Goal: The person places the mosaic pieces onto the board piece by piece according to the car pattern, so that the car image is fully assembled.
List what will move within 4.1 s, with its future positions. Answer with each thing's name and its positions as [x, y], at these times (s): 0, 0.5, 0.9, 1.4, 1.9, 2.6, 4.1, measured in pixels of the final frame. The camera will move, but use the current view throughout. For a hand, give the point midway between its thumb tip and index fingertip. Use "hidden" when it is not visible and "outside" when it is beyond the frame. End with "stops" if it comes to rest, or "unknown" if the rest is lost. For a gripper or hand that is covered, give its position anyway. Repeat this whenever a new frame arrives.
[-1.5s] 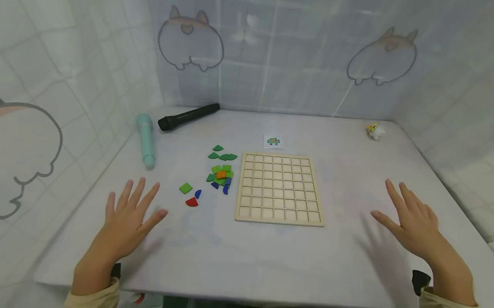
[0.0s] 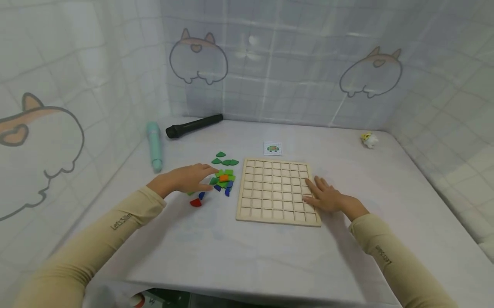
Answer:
dark green quarter-circle tile: [216, 161] [216, 161] [216, 161] [219, 162] [226, 161] [236, 159] [268, 175]
left hand: [208, 182] [206, 171] [208, 164] [206, 163] [205, 162] [226, 162] [262, 174]

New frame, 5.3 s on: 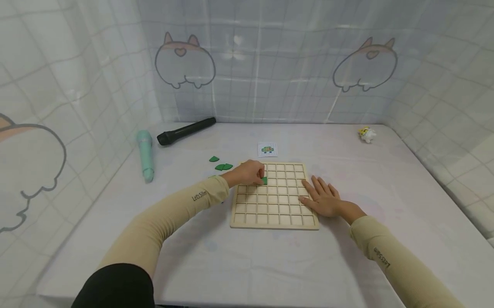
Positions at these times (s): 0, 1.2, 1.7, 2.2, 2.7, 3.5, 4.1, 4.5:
light green square tile: hidden hidden hidden hidden [222, 177] [221, 177] [229, 173] [244, 173]
left hand: [256, 183] [246, 178] [230, 176] [217, 177] [212, 177] [210, 178] [219, 173] [235, 174]

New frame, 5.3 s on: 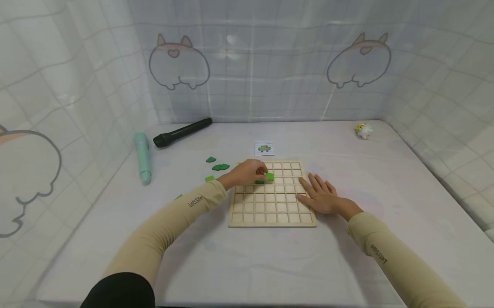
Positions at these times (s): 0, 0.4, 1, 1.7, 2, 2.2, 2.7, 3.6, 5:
left hand: [261, 177] [260, 179] [260, 180] [261, 181] [261, 182] [261, 182] [260, 182] [219, 165] [215, 169]

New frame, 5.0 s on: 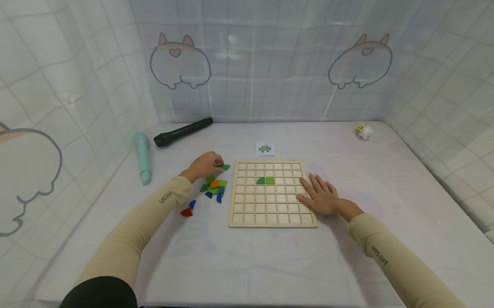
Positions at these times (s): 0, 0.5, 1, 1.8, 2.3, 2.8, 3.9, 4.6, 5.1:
dark green quarter-circle tile: [225, 167] [226, 167] [229, 170] [230, 171] [229, 173] [228, 174] [233, 169] [261, 173] [276, 178]
left hand: [215, 169] [217, 172] [218, 172] [220, 172] [218, 175] [216, 177] [223, 171] [253, 174] [267, 180]

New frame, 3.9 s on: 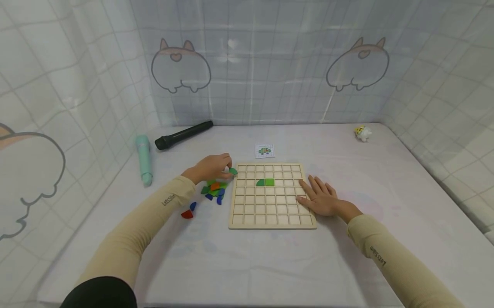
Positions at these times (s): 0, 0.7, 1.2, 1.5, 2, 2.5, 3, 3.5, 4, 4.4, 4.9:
dark green quarter-circle tile: [233, 171] [261, 174] [276, 180] stops
left hand: [223, 173] [253, 176] [267, 181] [269, 183] [267, 186] [268, 186] [268, 186] [268, 185] [256, 180] [225, 178] [195, 181]

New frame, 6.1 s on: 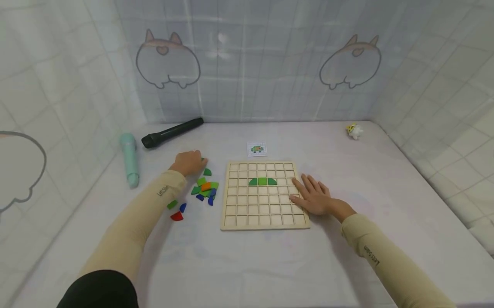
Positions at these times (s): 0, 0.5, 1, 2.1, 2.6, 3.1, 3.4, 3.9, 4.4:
dark green quarter-circle tile: [202, 159] [203, 158] [201, 168] [199, 170] [195, 173] [214, 171] [231, 178] [240, 190] [243, 192]
left hand: [192, 162] [195, 157] [191, 165] [188, 173] [186, 171] [204, 169] [222, 175] [232, 186] [234, 189]

